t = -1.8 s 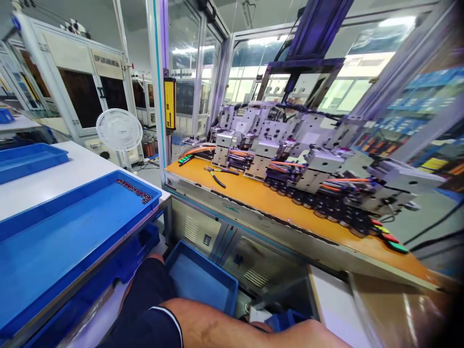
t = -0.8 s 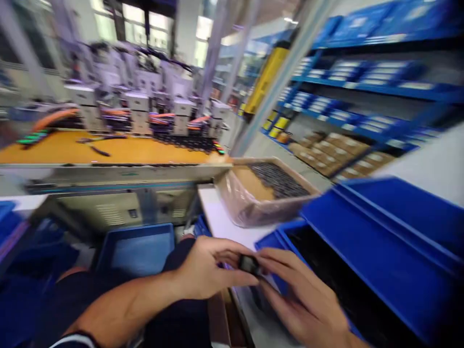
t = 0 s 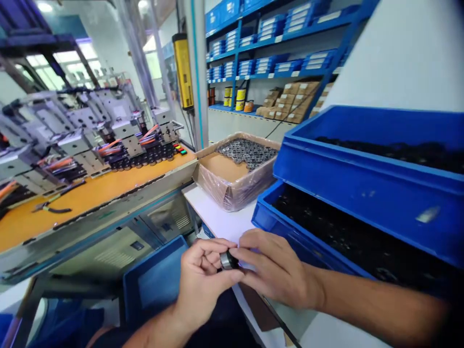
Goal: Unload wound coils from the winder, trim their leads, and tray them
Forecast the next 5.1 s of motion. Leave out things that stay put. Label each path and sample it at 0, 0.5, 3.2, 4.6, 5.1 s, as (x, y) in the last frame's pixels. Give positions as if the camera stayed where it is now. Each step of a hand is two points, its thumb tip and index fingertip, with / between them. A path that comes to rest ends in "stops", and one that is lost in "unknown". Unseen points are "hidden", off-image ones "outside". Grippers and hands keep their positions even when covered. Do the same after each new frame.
small metal stator core: hidden hidden (209, 212) (228, 263) (228, 265)
left hand: (241, 276)/(225, 249) (235, 272)/(229, 245) (215, 216)/(214, 202) (242, 288)/(231, 250) (240, 290)/(229, 251)

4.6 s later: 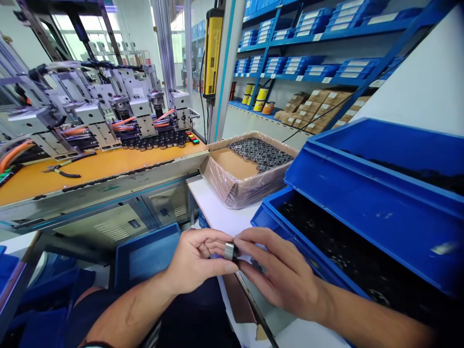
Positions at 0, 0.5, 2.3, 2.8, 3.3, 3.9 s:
small metal stator core: (229, 251) (228, 253) (208, 232) (204, 229) (209, 233) (225, 247)
black plastic insulator cap: hidden hidden hidden hidden (243, 222) (232, 248)
left hand: (239, 276)/(234, 240) (237, 277)/(232, 240) (213, 242)/(212, 230) (219, 255)/(213, 222) (221, 254)/(219, 226) (238, 273)/(231, 239)

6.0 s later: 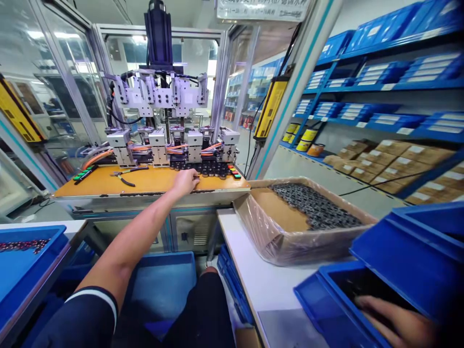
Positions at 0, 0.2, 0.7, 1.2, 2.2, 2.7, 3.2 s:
small metal stator core: hidden hidden hidden hidden (263, 312) (276, 321) (275, 323)
left hand: (200, 177)/(197, 174) (202, 175)/(199, 173) (307, 221)/(305, 215) (323, 231)/(318, 225) (270, 342)/(270, 307) outside/(282, 307) outside/(280, 311)

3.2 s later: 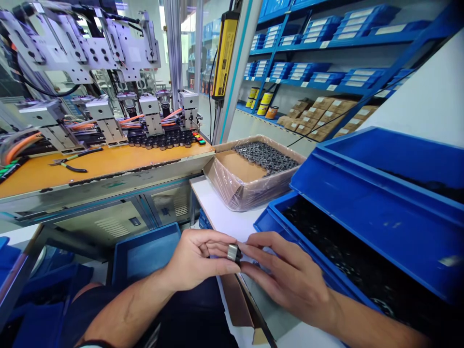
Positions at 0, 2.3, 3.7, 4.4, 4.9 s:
small metal stator core: (233, 252) (200, 239) outside (62, 233) (148, 147)
black plastic insulator cap: hidden (233, 237) outside hidden hidden
left hand: (240, 277)/(237, 242) (208, 266)/(209, 234) outside (49, 233)/(74, 227) (120, 221)/(132, 215)
right hand: (247, 259)/(240, 249) (247, 230)/(236, 224) (27, 306)/outside (68, 236)/(46, 231) (149, 156)/(146, 147)

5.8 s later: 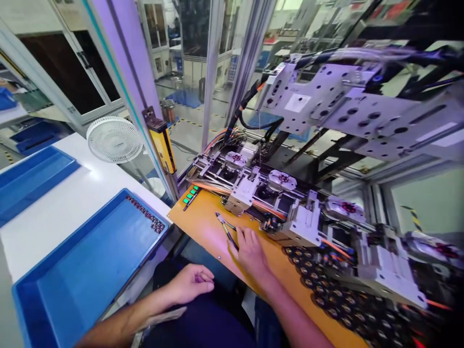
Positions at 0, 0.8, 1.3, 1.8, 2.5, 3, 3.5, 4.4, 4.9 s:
green and black handled wire cutters: (228, 230) (182, 255) (172, 249) (168, 251) (198, 245) (257, 260) (298, 155) (266, 154) (266, 146)
left hand: (218, 290)/(216, 284) (181, 253)/(190, 246) (171, 251)/(182, 243) (167, 253)/(178, 244) (196, 257)/(211, 238) (244, 267)/(253, 243) (224, 235)/(221, 239) stops
right hand: (231, 238)/(235, 227) (230, 251)/(228, 232) (221, 261)/(212, 242) (222, 254)/(210, 237) (239, 257)/(215, 258) (281, 265)/(243, 253) (294, 152)/(281, 157) (251, 151)/(255, 157) (256, 142)/(259, 150)

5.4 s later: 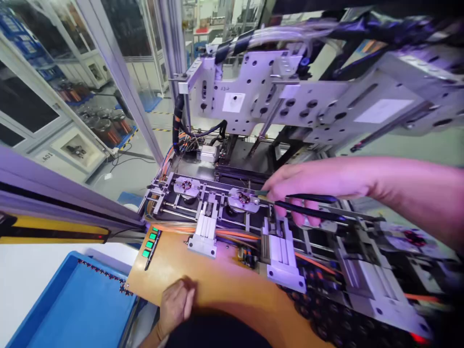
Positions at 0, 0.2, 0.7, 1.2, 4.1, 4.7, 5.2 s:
green and black handled wire cutters: (290, 203) (296, 206) (292, 208) (395, 210) outside outside (259, 342)
right hand: (269, 200)/(282, 214) (276, 205)/(287, 218) (267, 204)/(281, 220) (341, 206)/(354, 225) outside outside outside/(248, 321)

